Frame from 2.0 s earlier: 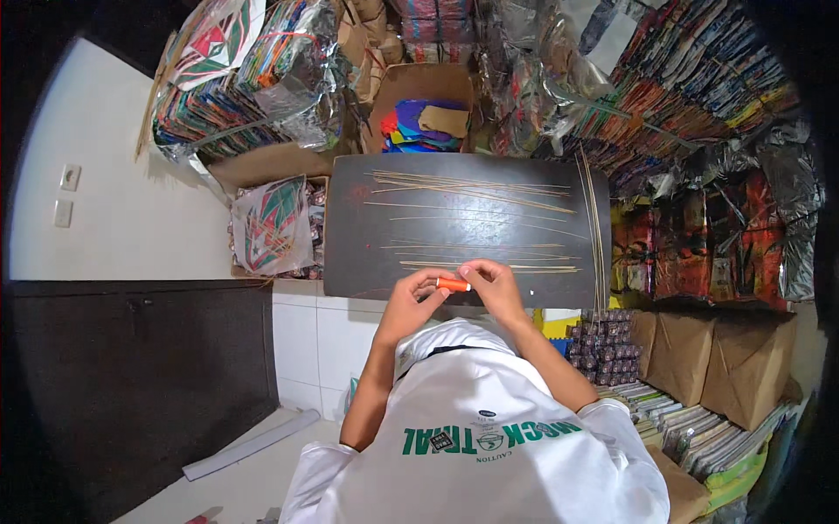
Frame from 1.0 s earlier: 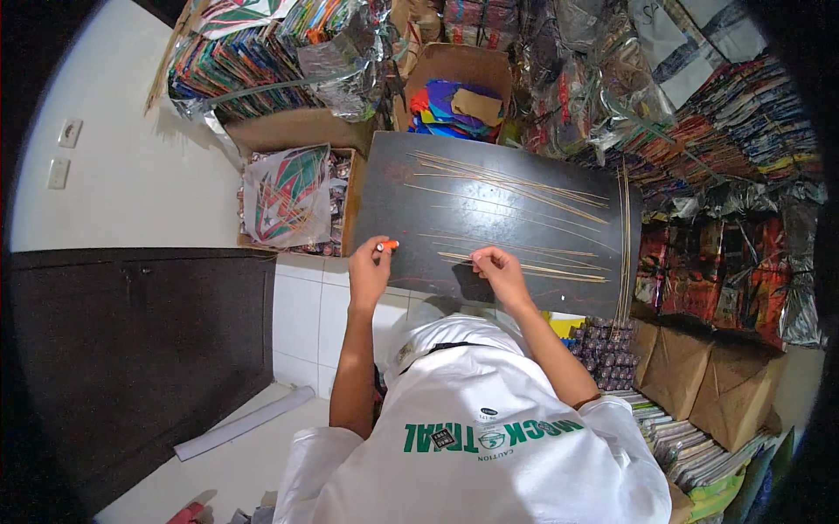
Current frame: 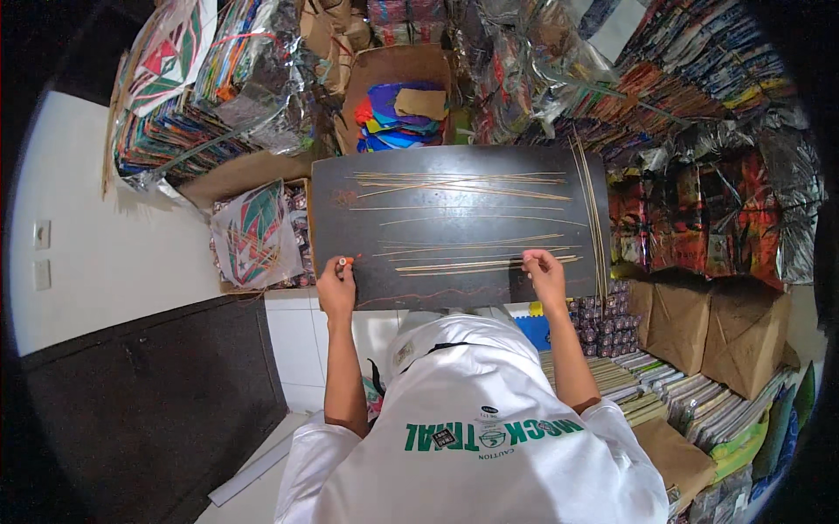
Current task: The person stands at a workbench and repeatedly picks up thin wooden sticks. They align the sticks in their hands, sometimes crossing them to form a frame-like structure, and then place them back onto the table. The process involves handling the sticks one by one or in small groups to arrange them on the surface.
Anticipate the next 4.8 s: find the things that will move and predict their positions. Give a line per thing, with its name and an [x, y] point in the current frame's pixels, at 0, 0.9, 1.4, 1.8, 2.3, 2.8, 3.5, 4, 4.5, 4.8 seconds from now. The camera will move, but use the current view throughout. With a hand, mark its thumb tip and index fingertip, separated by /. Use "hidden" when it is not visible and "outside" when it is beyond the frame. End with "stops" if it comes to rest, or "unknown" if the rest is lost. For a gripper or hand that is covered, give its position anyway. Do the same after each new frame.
thin bamboo stick: hidden hidden hidden [576, 212] [568, 208] [567, 208] [549, 208] [551, 211] [579, 224] [571, 223]
left hand: [348, 265]/[342, 258] [360, 252]/[343, 240] [524, 233]/[527, 219] [559, 249]/[563, 239] [576, 251]/[574, 249] [580, 244]/[581, 241] [552, 202]/[549, 196] [549, 191]/[544, 182] [578, 252]/[582, 249] [578, 263]/[578, 264]
right hand: [526, 255]/[522, 255] [591, 252]/[592, 248] [586, 263]/[590, 261] [586, 261]/[587, 262] [583, 265]/[585, 266] [587, 276]/[586, 274] [587, 290]/[579, 282] [590, 297]/[583, 290] stops

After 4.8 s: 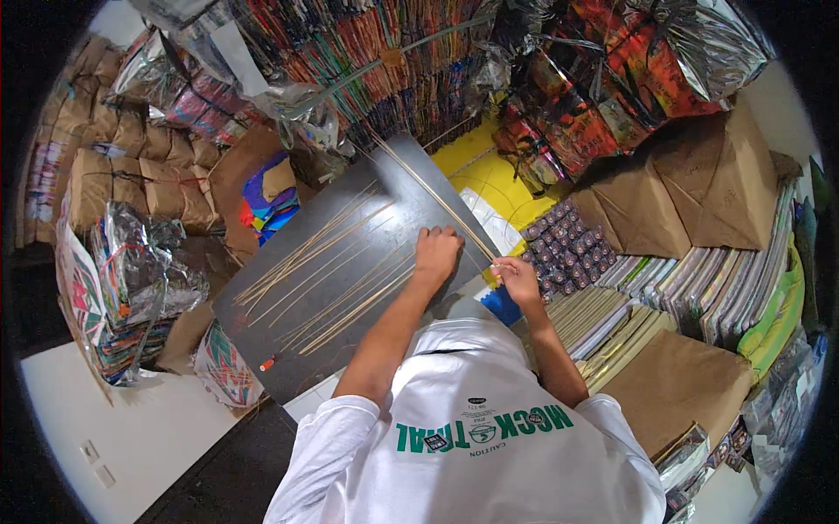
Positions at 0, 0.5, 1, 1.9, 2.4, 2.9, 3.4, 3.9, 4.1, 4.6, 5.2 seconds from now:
thin bamboo stick: [430, 210] [427, 208] [416, 205] [381, 235] [310, 293] [275, 342] [276, 349] [274, 333] [290, 322] [324, 281] [356, 265]
left hand: [454, 246]/[457, 246] [455, 246]/[457, 243] [440, 251]/[447, 243] [424, 288]/[437, 275] [278, 294]/[275, 278] [244, 338]/[234, 327] [271, 347]/[275, 336] [304, 339]/[309, 328] [315, 325]/[323, 316] [321, 279]/[323, 270] [355, 263]/[354, 257]
right hand: [499, 269]/[493, 262] [497, 270]/[491, 263] [494, 264]/[486, 257] [464, 290]/[451, 294] [426, 328]/[419, 330] [387, 346]/[383, 342] [353, 362]/[343, 358] [361, 354]/[349, 347] [374, 346]/[361, 340] [455, 311]/[446, 311] [502, 261]/[503, 258]

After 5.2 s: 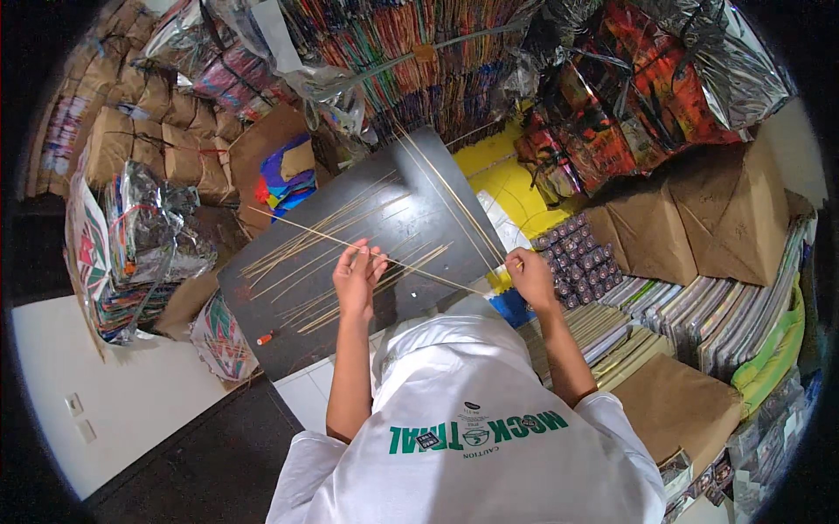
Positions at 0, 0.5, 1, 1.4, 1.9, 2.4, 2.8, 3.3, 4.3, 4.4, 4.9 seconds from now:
thin bamboo stick: [366, 250] [366, 255] [364, 256] [361, 249] [393, 245] [364, 242] [301, 258] [282, 277] [291, 283] [287, 282] [293, 266]
thin bamboo stick: hidden hidden hidden hidden [434, 232] [375, 230] [316, 253] [328, 265] [475, 233] [469, 235] [415, 251]
left hand: [366, 248]/[365, 242] [362, 251]/[363, 245] [360, 252]/[360, 244] [370, 252]/[371, 241] [400, 247]/[404, 234] [371, 244]/[375, 231] [296, 250]/[302, 244] [279, 272]/[285, 266] [271, 289]/[273, 273] [270, 287]/[271, 271] [271, 274]/[274, 257]
right hand: [509, 264]/[511, 262] [512, 283]/[523, 272] [514, 286]/[514, 281] [519, 286]/[516, 282] [511, 304]/[507, 300] [494, 306]/[492, 302] [479, 298]/[477, 293] [484, 241]/[472, 236] [532, 220]/[518, 213] [525, 218]/[508, 211] [416, 231]/[404, 227]

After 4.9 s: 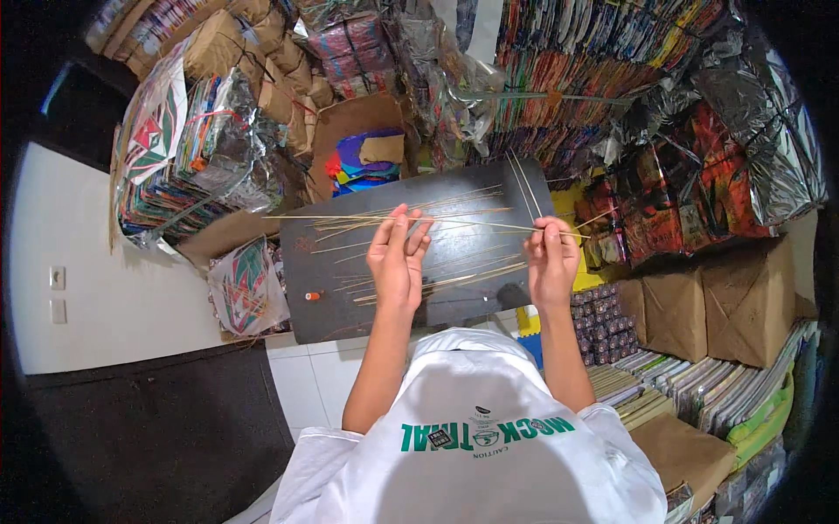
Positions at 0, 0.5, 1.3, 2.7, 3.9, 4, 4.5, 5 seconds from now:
thin bamboo stick: [426, 220] [407, 211] [436, 214] [415, 231] [436, 245] [440, 245] [438, 249] [435, 252]
thin bamboo stick: [544, 245] [536, 255] [553, 256] [576, 207] [575, 224] [586, 227] [570, 217] [538, 217]
left hand: [396, 220]/[399, 207] [308, 216]/[298, 205] [301, 223]/[283, 214] [271, 259]/[265, 252] [317, 240]/[310, 233] [319, 239]/[312, 232] [317, 245]/[310, 238] [317, 245]/[310, 239]
right hand: [552, 228]/[541, 222] [573, 218]/[560, 214] [588, 205]/[581, 198] [648, 240]/[631, 235] [603, 278]/[595, 268] [594, 281]/[584, 273] [577, 287]/[577, 275] [564, 281]/[564, 272]

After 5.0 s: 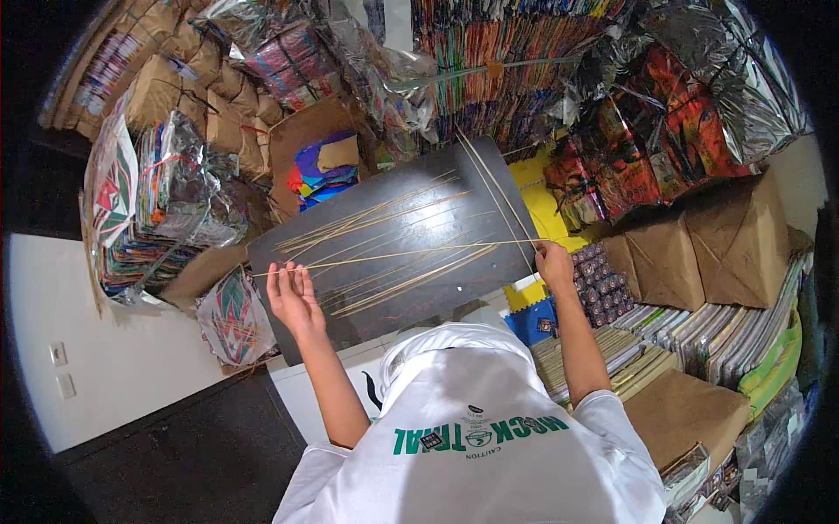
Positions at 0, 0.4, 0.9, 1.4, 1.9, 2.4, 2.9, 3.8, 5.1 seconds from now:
thin bamboo stick: [399, 253] [400, 251] [397, 250] [399, 250] [398, 246] [391, 255] [403, 268] [373, 289] [317, 265]
thin bamboo stick: [502, 194] [499, 196] [494, 194] [489, 193] [532, 147] [437, 171] [361, 196] [315, 225] [309, 306]
left hand: [281, 271]/[274, 265] [282, 267]/[275, 261] [281, 266]/[274, 259] [279, 268]/[272, 262] [275, 270]/[267, 264] [283, 284]/[275, 281] [305, 305]/[308, 297] [369, 304]/[374, 302] [303, 330]/[306, 319]
right hand: [540, 254]/[539, 245] [539, 259]/[540, 249] [517, 243]/[523, 242] [515, 241]/[521, 241] [546, 229]/[546, 229] [498, 247]/[486, 230] [449, 261]/[442, 259] [408, 280]/[401, 284] [358, 261]/[353, 259]

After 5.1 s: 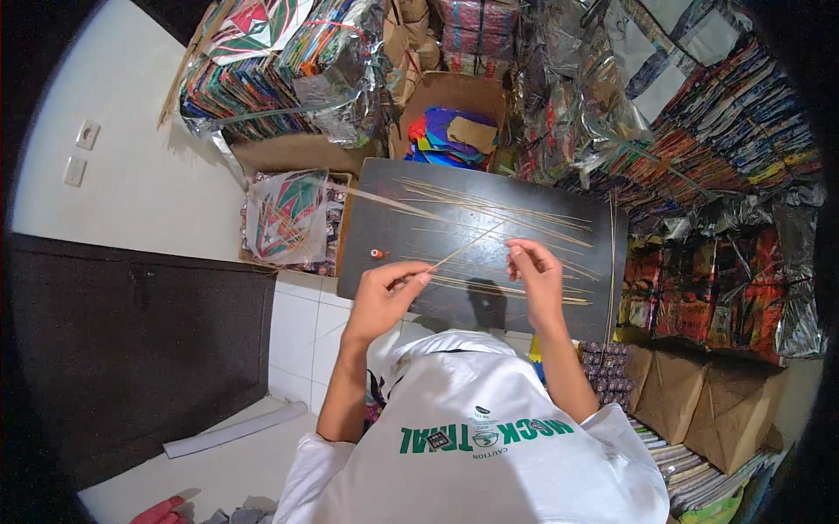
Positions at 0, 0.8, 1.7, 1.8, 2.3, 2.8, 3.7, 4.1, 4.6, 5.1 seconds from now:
thin bamboo stick: [469, 228] [418, 246] [447, 239] [447, 239] [441, 247] [432, 253] [428, 259] [424, 260] [421, 263] [421, 267]
thin bamboo stick: [443, 261] [458, 250] [467, 263] [467, 267] [472, 272] [466, 272] [465, 276] stops
left hand: [424, 279]/[430, 270] [447, 261]/[452, 254] [457, 276]/[461, 265] [459, 279]/[463, 269] [464, 280]/[465, 273] [459, 281]/[460, 275] [458, 286]/[458, 276] stops
right hand: [514, 250]/[508, 245] [482, 273]/[473, 263] [494, 271]/[492, 262] [495, 270]/[492, 262] [490, 279]/[487, 269] [482, 285]/[478, 271] [480, 288]/[476, 275] [479, 290]/[473, 277] [478, 293]/[472, 281] [477, 295]/[470, 283]

